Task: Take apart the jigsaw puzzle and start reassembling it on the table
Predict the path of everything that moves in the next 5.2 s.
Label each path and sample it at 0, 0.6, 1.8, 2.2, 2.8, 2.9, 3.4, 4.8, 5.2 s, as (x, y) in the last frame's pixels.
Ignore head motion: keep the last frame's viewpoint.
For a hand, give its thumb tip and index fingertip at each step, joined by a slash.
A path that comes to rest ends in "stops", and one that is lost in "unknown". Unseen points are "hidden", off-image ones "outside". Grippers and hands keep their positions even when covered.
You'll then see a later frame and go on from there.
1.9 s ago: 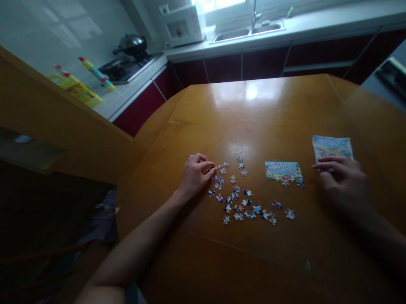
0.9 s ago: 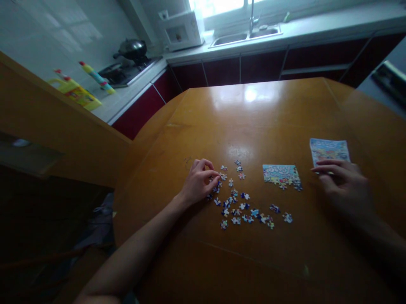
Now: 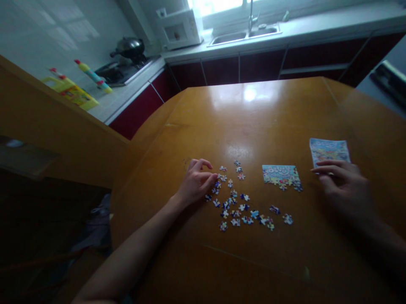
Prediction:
pinkish jigsaw piece: (241, 177) (241, 177) (241, 177) (243, 177) (284, 188) (282, 188) (272, 192) (265, 198) (265, 198)
left hand: (216, 176)/(215, 182) (209, 168)/(212, 173) (236, 175)/(240, 175) (242, 177)/(244, 179) (286, 190)/(285, 189) (284, 189)/(282, 188) (273, 195)/(272, 194) (233, 190)/(235, 191) (233, 191)/(236, 193)
right hand: (321, 174)/(314, 174) (321, 174)/(314, 174) (323, 173)/(315, 173) (330, 171)/(320, 171) (333, 171)/(324, 171) (334, 171)/(324, 171) (333, 173)/(324, 173) (298, 217)/(287, 219) (296, 222)/(298, 222)

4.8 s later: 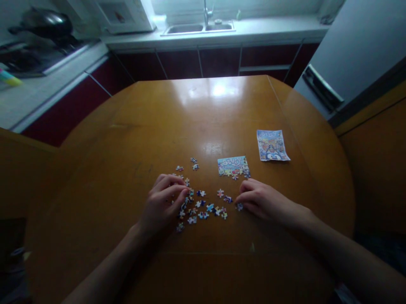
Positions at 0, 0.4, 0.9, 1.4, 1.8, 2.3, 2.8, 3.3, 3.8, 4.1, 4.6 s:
yellowish multicolored jigsaw piece: (224, 215) (224, 215) (224, 215) (224, 215) (224, 215) (224, 215) (226, 212) (229, 204) (244, 176) stops
left hand: (186, 191)/(188, 193) (186, 193)/(189, 194) (186, 193)/(189, 195) (185, 193)/(189, 195) (176, 190)/(179, 192) (177, 191)/(180, 193) stops
right hand: (246, 204)/(238, 208) (245, 209)/(246, 209) (245, 207)/(246, 209) (236, 201)/(231, 202) (228, 215)/(222, 212) (231, 216)/(225, 212) (230, 213)/(234, 216) (235, 204)/(236, 206) (245, 177)/(245, 178) stops

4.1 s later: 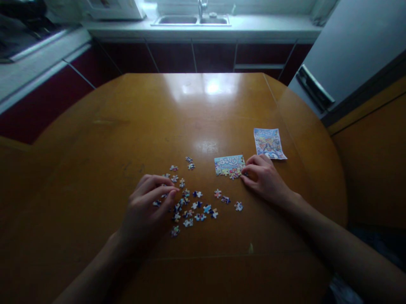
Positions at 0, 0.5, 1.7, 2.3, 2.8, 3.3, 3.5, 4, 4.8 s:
yellowish multicolored jigsaw piece: (241, 176) (240, 176) (241, 176) (240, 175) (240, 174) (243, 174) (242, 174) (233, 178) (233, 179)
left hand: (175, 192)/(177, 194) (175, 192)/(177, 194) (175, 193)/(177, 194) (204, 191)/(209, 190) (230, 175)/(233, 176) (219, 163)/(223, 163) (220, 166)/(222, 164) (229, 181)/(232, 181) (221, 179)/(222, 180)
right hand: (243, 176)/(242, 177) (243, 176)/(241, 177) (242, 176)/(242, 178) (244, 175)/(243, 178) (243, 177)/(240, 176) (246, 176)/(244, 177) (245, 178)/(243, 178) (235, 182)/(234, 181) (238, 181)/(237, 184)

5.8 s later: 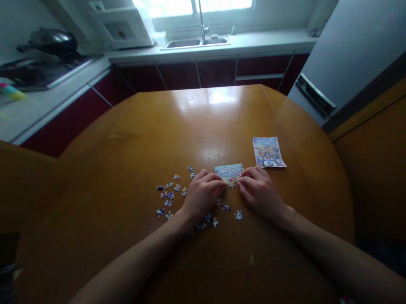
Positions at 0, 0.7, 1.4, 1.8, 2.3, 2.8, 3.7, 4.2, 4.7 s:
left hand: (226, 186)/(227, 187) (223, 188)/(230, 188) (216, 186)/(228, 183) (169, 172)/(181, 166) (157, 193)/(159, 191) (159, 195)/(161, 195) (156, 193)/(159, 189) (156, 192)/(159, 190) (175, 179)/(177, 175)
right hand: (240, 183)/(238, 186) (236, 191)/(226, 187) (253, 170)/(246, 169) (256, 172)/(249, 169) (254, 175)/(248, 173) (254, 174)/(250, 173) (255, 174)/(250, 174) (255, 174)/(251, 173) (258, 173)/(253, 173)

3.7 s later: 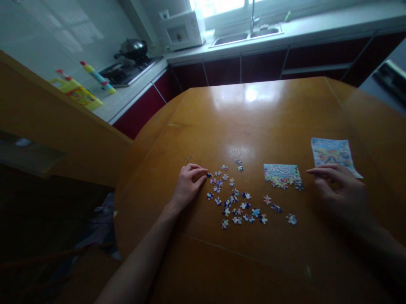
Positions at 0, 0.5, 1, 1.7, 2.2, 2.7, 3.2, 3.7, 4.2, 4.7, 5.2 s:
pale blue patterned jigsaw piece: (232, 182) (232, 182) (232, 182) (232, 182) (231, 184) (268, 184) (288, 184) (293, 184) stops
left hand: (206, 176)/(208, 173) (207, 175)/(208, 174) (225, 166)/(227, 163) (224, 175)/(225, 174) (230, 181)/(233, 183) (265, 186)/(262, 185) (289, 185)/(288, 183) (287, 187)/(293, 188) (286, 186)/(293, 187) (282, 185)/(292, 185) (281, 186)/(295, 185)
right hand: (317, 177)/(310, 175) (318, 176)/(311, 175) (325, 176)/(317, 174) (327, 175)/(318, 173) (324, 177)/(314, 174) (330, 174)/(320, 172) (332, 173)/(322, 172) (303, 188)/(293, 191) (302, 187)/(292, 190) (304, 186)/(292, 187) (307, 186)/(298, 190)

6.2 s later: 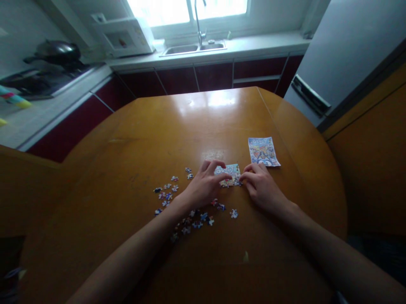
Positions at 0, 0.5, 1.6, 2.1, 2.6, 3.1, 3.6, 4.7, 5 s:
left hand: (215, 179)/(230, 178) (170, 184)/(180, 181) (139, 184)/(144, 181) (153, 190)/(154, 189) (162, 203)/(162, 203) (177, 208)/(176, 209) (175, 202)/(176, 204) (159, 184)/(163, 182) (160, 185)/(164, 183)
right hand: (246, 180)/(238, 184) (241, 185)/(233, 187) (249, 174)/(244, 175) (250, 175)/(246, 174) (252, 174)/(248, 174) (252, 173)/(247, 173) (252, 173)/(247, 173) (247, 176)/(244, 176) (248, 175)/(244, 176)

